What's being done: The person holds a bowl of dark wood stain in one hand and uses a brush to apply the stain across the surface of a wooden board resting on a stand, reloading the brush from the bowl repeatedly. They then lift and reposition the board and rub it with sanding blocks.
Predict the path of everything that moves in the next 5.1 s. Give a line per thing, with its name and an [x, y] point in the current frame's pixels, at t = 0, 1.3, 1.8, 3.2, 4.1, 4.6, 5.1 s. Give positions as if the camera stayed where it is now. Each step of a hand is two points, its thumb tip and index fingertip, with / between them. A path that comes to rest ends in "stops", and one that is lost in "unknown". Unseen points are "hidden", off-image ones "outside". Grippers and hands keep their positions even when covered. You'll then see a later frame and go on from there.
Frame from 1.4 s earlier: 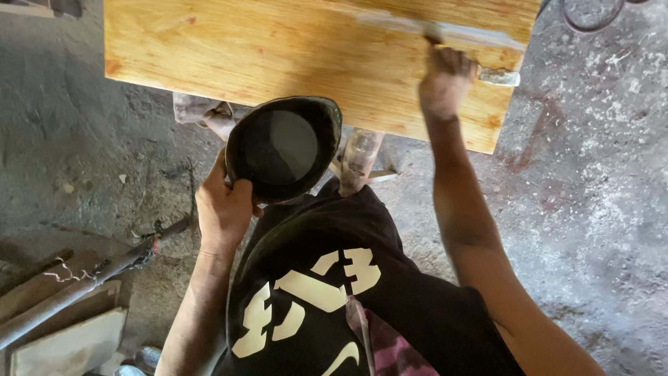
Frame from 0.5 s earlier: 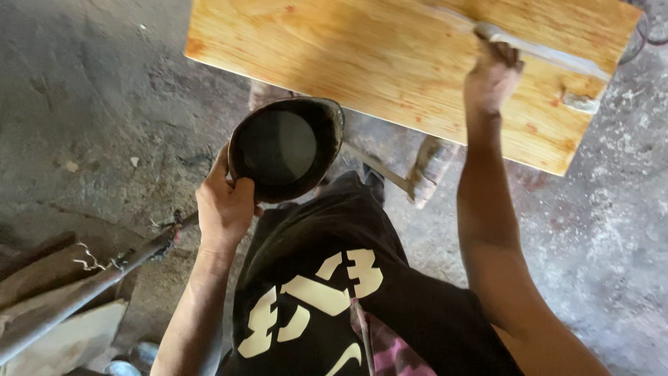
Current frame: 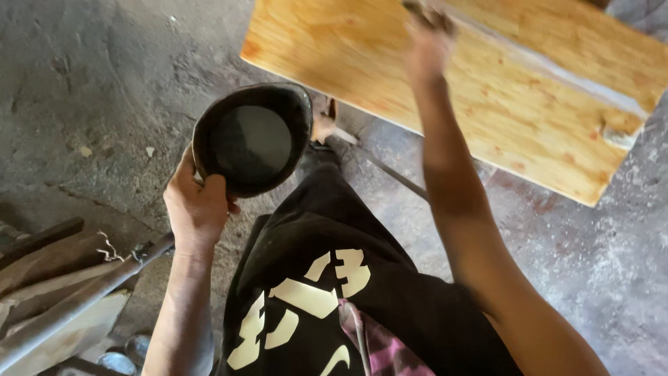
green cut-open can of stain: [252, 140] [129, 22] [126, 1] [136, 0] [299, 15] [332, 25] [329, 42]
yellow-handled paintbrush: hidden outside outside [392, 4] [588, 110] hidden hidden
left hand: [211, 179]/[214, 138] [77, 44]/[89, 9] [76, 19]/outside [78, 10]/outside [246, 24]/[261, 13] [282, 33]/[296, 15] [281, 50]/[298, 20]

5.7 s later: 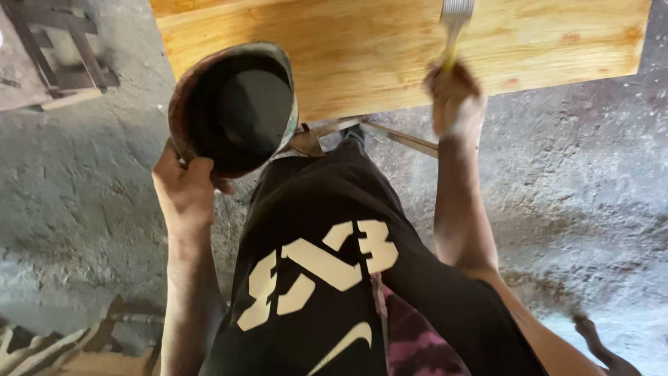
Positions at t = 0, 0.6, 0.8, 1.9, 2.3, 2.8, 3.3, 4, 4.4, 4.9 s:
green cut-open can of stain: [233, 110] [199, 166] [195, 184] [250, 196] [223, 203] [211, 201] [156, 202] [152, 209] [144, 211] [180, 197]
yellow-handled paintbrush: [452, 38] [434, 122] [370, 107] [333, 212] [306, 212] [277, 213] [320, 141] [258, 147] [221, 152] [334, 125]
left hand: [204, 161]/[208, 140] [171, 203]/[174, 188] [164, 224]/[170, 206] [210, 216]/[198, 187] [209, 217]/[190, 184] [168, 209]/[164, 179] [105, 228]/[116, 198] [104, 237]/[115, 213] [100, 239]/[108, 213] [136, 229]/[145, 203]
right hand: [452, 74]/[456, 52] [423, 134]/[428, 118] [364, 131]/[367, 111] [337, 214]/[338, 209] [244, 206]/[241, 204] [292, 216]/[289, 208] [324, 150]/[325, 137] [260, 153]/[251, 144] [232, 163]/[222, 158] [340, 133]/[338, 131]

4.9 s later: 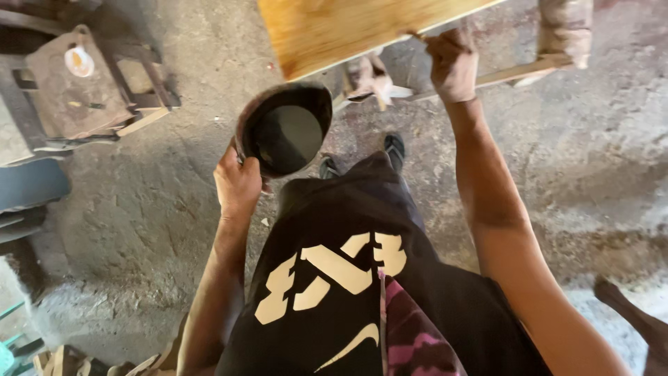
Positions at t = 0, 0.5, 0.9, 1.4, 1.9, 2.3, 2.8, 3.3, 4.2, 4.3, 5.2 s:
green cut-open can of stain: [284, 129] [342, 100] [357, 95] [380, 92] [405, 85] [430, 68] [489, 43] [519, 23] [439, 40] [416, 53] [290, 86]
yellow-handled paintbrush: [424, 39] [460, 27] [512, 8] [532, 6] outside outside outside outside outside outside [286, 35]
left hand: [247, 163]/[251, 140] [299, 127]/[304, 102] [315, 120]/[320, 92] [336, 114]/[342, 84] [357, 97]/[365, 76] [383, 79]/[388, 42] [447, 67]/[444, 34] [479, 48]/[474, 16] [405, 91]/[387, 55] [385, 103]/[365, 72] [278, 136]/[267, 112]
right hand: [430, 48]/[428, 45] [471, 25]/[465, 29] [509, 18]/[499, 16] [538, 6]/[530, 2] outside outside outside outside outside outside outside

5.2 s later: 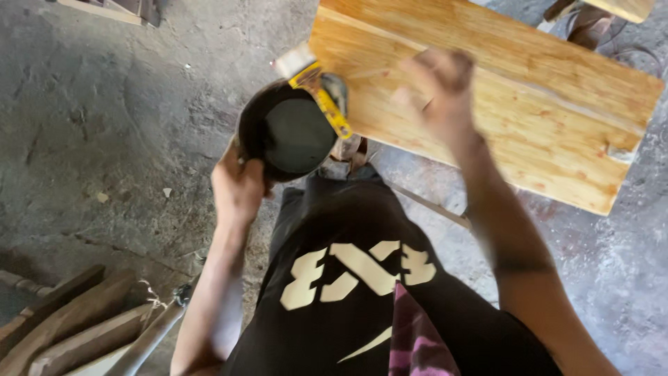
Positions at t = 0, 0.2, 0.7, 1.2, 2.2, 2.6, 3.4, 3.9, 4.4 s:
green cut-open can of stain: [291, 129] [275, 136] [273, 139] [225, 134] [253, 150] [260, 160] [310, 129] [408, 137] [440, 146]
yellow-handled paintbrush: [315, 92] [295, 96] [274, 94] [207, 82] [251, 104] [270, 122] [323, 90] [439, 114] [496, 136]
stained wooden board: [480, 96] [473, 92] [475, 86] [483, 42] [474, 123] [471, 135] [466, 124] [492, 120] [492, 120]
left hand: [253, 162]/[257, 134] [246, 173]/[249, 150] [254, 183]/[259, 167] [217, 197]/[215, 172] [230, 204]/[233, 181] [228, 207]/[237, 192] [271, 172]/[278, 155] [370, 159]/[376, 133] [399, 151]/[402, 115]
right hand: [398, 91]/[407, 65] [462, 32]/[476, 9] [503, 44]/[525, 26] [594, 69]/[618, 61] [453, 159]/[460, 152] [355, 118]/[382, 75] [486, 186]/[528, 159] [549, 208]/[557, 212] [496, 172]/[475, 163]

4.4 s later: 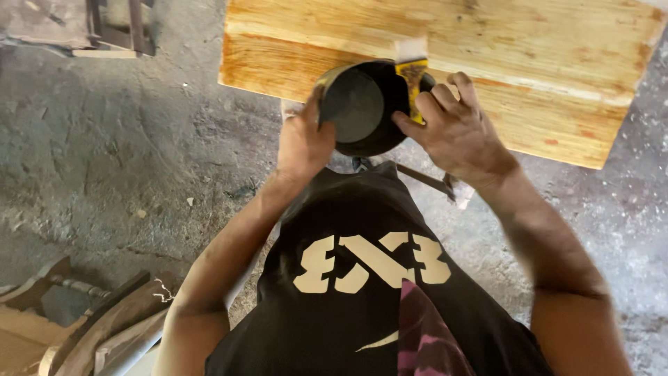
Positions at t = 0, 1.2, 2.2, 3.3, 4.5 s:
green cut-open can of stain: [367, 107] [402, 108] [378, 111] [381, 111] [354, 110]
yellow-handled paintbrush: [413, 81] hidden [538, 129] [542, 113] [662, 133]
left hand: [324, 121]/[317, 83] [399, 118]/[387, 72] [336, 126]/[337, 87] [333, 121]/[338, 81] [309, 132]/[319, 115]
right hand: [423, 121]/[400, 116] [425, 124]/[421, 124] [534, 135]/[538, 123] [543, 117]/[536, 114] outside

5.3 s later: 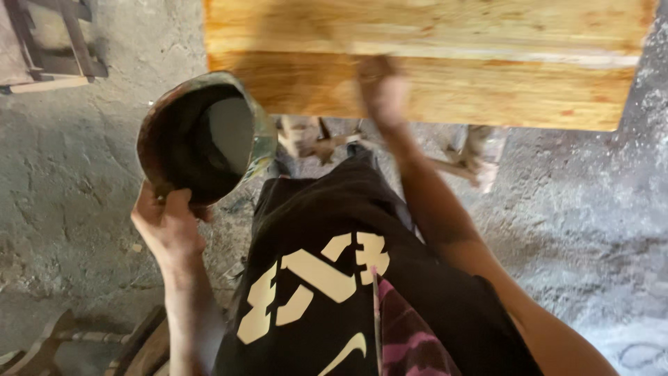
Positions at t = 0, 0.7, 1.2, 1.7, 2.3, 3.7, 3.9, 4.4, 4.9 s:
green cut-open can of stain: [205, 139] [90, 126] [112, 128] [142, 139] [121, 130] [121, 43] [122, 32] outside outside
yellow-handled paintbrush: [353, 54] [253, 56] [237, 52] [247, 84] [148, 131] [198, 46] [204, 40] [186, 4] outside
left hand: [183, 191]/[186, 180] [64, 170]/[69, 148] [79, 167]/[66, 128] [112, 174]/[99, 140] [103, 158]/[70, 119] [52, 62]/[32, 17] [53, 49]/[48, 9] outside outside
right hand: [371, 72]/[370, 65] [266, 53]/[262, 54] [266, 54]/[248, 57] [253, 88]/[254, 85] [171, 146]/[172, 145] [213, 54]/[220, 50] [220, 48]/[225, 51] [195, 11]/[206, 17] outside

